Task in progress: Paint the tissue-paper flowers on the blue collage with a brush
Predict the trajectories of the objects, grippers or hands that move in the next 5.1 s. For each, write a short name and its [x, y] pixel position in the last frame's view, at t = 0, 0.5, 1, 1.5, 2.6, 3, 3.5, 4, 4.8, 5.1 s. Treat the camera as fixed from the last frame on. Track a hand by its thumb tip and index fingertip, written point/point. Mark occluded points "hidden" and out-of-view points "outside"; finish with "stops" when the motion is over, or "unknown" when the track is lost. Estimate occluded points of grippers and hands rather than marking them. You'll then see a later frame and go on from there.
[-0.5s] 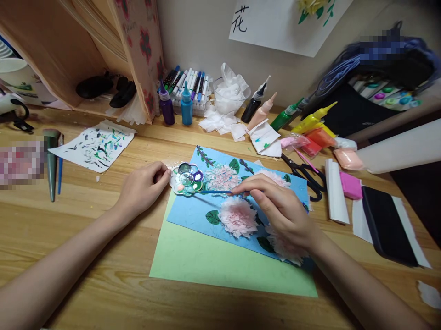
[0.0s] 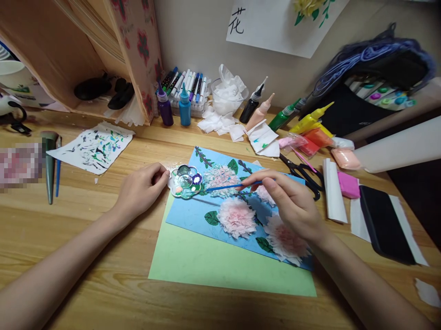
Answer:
thin blue paintbrush: [236, 186] [297, 169] [294, 169] [289, 168] [288, 167] [284, 167] [280, 166] [284, 164] [282, 165] [278, 165]
right hand: [263, 183]/[244, 185] [358, 150]/[325, 160] [341, 154]/[309, 166] [334, 153]/[302, 164] [334, 152]/[301, 164] [327, 154]/[298, 165] [317, 156]/[293, 162] [321, 155]/[295, 162] [315, 157]/[292, 162] [310, 158]/[288, 163]

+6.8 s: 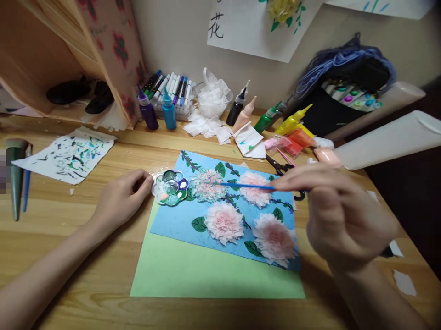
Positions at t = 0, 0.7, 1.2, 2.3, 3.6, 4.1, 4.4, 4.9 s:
thin blue paintbrush: [234, 187] [202, 204] [204, 203] [206, 201] [257, 163] [256, 162] stops
flower-shaped paint palette: [170, 188] [171, 189] [170, 193] [170, 197] hidden [169, 197] stops

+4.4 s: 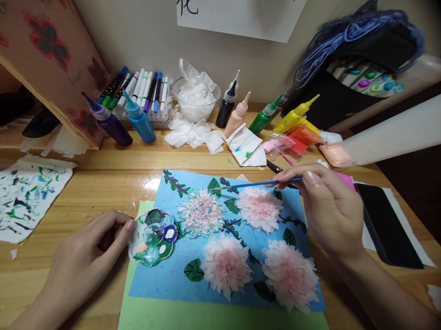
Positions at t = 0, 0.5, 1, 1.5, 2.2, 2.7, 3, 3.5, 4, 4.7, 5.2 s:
thin blue paintbrush: [258, 184] [255, 185] [259, 186] [260, 185] [270, 198] [177, 317] [161, 329] [156, 325] [164, 312] [152, 319] [147, 326]
flower-shaped paint palette: [153, 237] [153, 237] [153, 237] [153, 237] [152, 239] [152, 239] [152, 239] [151, 240] [156, 239] [139, 230] [137, 233]
right hand: [302, 175]/[279, 179] [300, 175]/[277, 179] [305, 175]/[283, 180] [303, 174]/[280, 178] [351, 191]/[310, 190] unknown

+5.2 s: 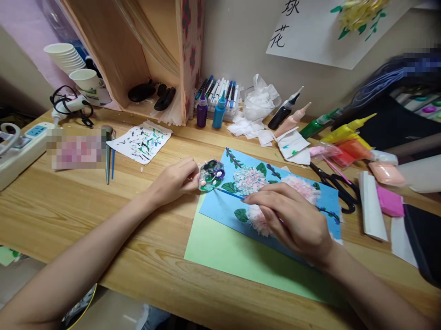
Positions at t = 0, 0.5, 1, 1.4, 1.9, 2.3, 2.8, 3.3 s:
thin blue paintbrush: [242, 197] [238, 190] [352, 146] [312, 148] [303, 150] [303, 150] [308, 150] [306, 152]
right hand: [261, 208]/[246, 204] [269, 189]/[252, 190] outside/[392, 134] [355, 132]/[327, 142] [343, 134]/[317, 144] [345, 133]/[319, 143] [348, 134]/[322, 142] [349, 138]/[322, 147]

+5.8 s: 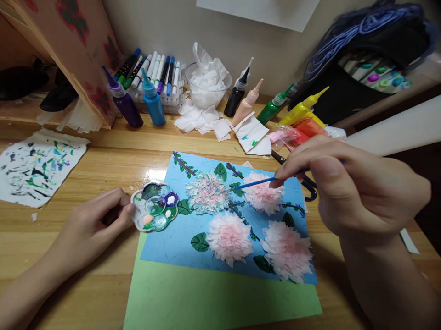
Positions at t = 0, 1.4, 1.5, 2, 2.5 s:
thin blue paintbrush: hidden [216, 225] [198, 234] [182, 245] [190, 229]

